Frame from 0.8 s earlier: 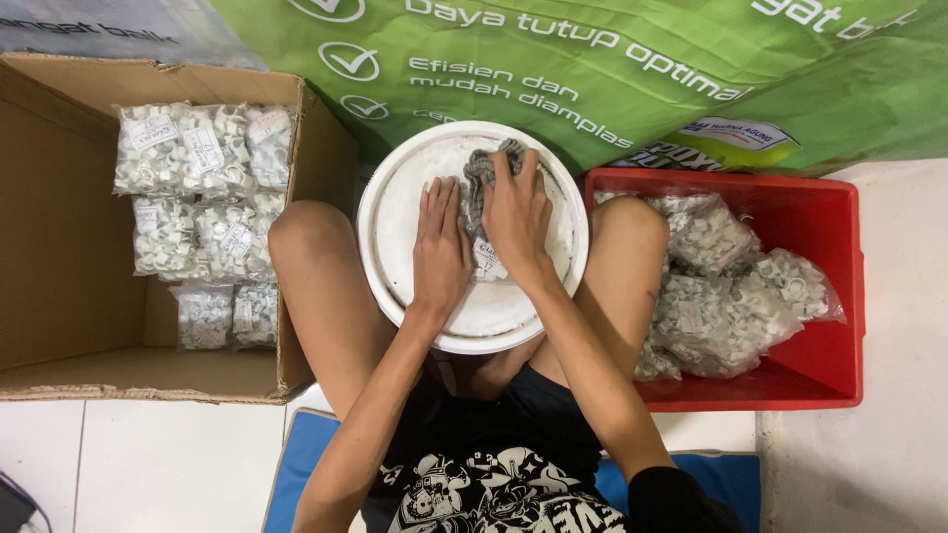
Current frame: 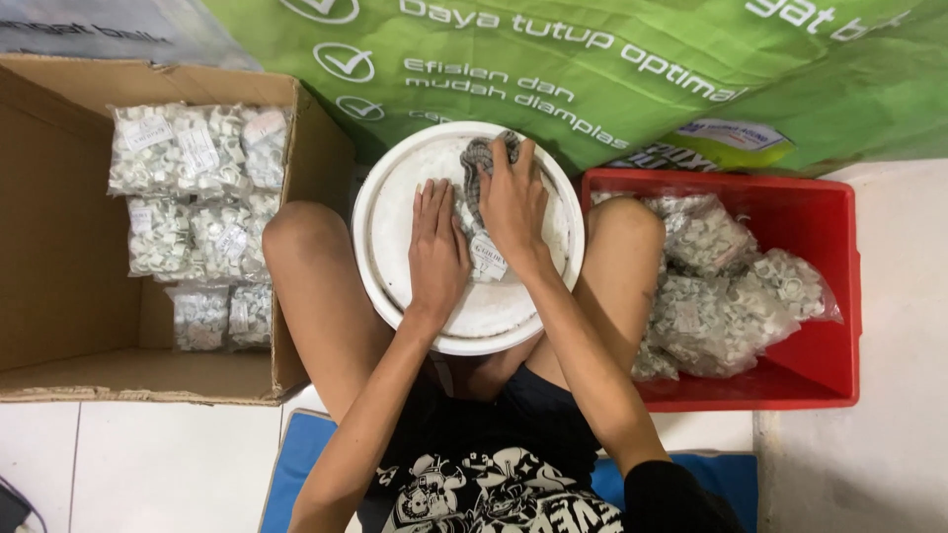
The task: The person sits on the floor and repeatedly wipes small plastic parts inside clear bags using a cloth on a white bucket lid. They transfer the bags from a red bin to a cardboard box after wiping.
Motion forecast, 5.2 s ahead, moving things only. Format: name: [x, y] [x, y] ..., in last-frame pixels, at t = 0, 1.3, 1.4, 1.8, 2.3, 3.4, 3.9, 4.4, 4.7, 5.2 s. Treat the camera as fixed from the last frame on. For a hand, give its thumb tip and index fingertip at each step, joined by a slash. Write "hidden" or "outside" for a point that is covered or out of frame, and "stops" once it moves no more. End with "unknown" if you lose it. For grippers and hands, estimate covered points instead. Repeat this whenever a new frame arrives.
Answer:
grey striped cloth: [487, 164] [498, 265] [499, 278] [508, 282] [487, 257] [486, 165] [481, 190] [490, 235] [495, 250] [491, 293]
right hand: [482, 171]/[494, 151] [501, 285]/[494, 264] [503, 296]/[496, 279] [510, 304]/[497, 277] [490, 279]/[481, 252] [484, 173]/[492, 157] [490, 209]/[485, 189] [495, 255]/[487, 237] [497, 270]/[489, 248] [501, 314]/[491, 302]

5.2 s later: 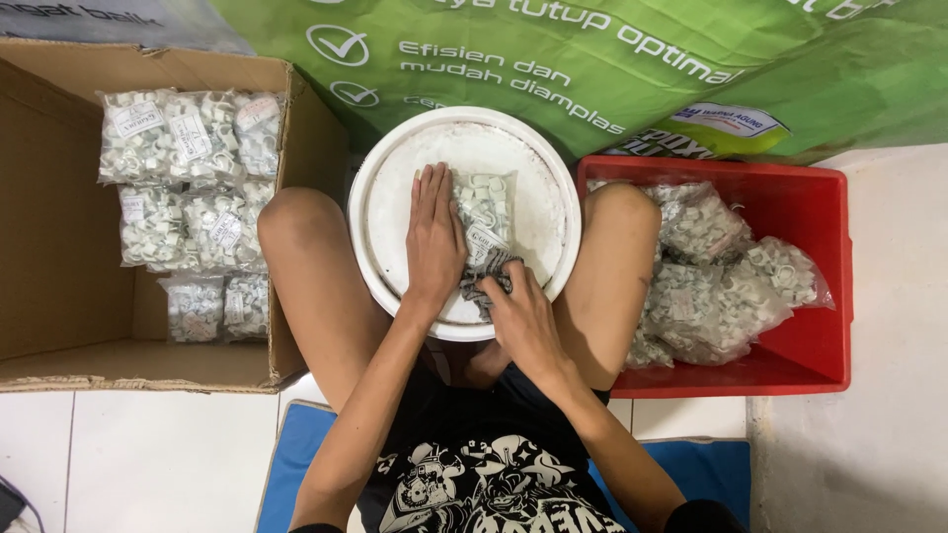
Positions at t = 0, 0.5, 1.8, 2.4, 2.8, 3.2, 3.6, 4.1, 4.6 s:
grey striped cloth: [487, 281] [494, 252] [483, 155] [493, 183] [494, 222] [494, 240] [494, 266] [486, 285] [482, 290]
right hand: [497, 303]/[487, 290] [493, 276]/[492, 249] [482, 162]/[489, 143] [488, 204]/[495, 175] [493, 246]/[496, 219] [496, 265]/[496, 239] [496, 289]/[494, 275] [494, 302]/[490, 288] [485, 312]/[483, 288]

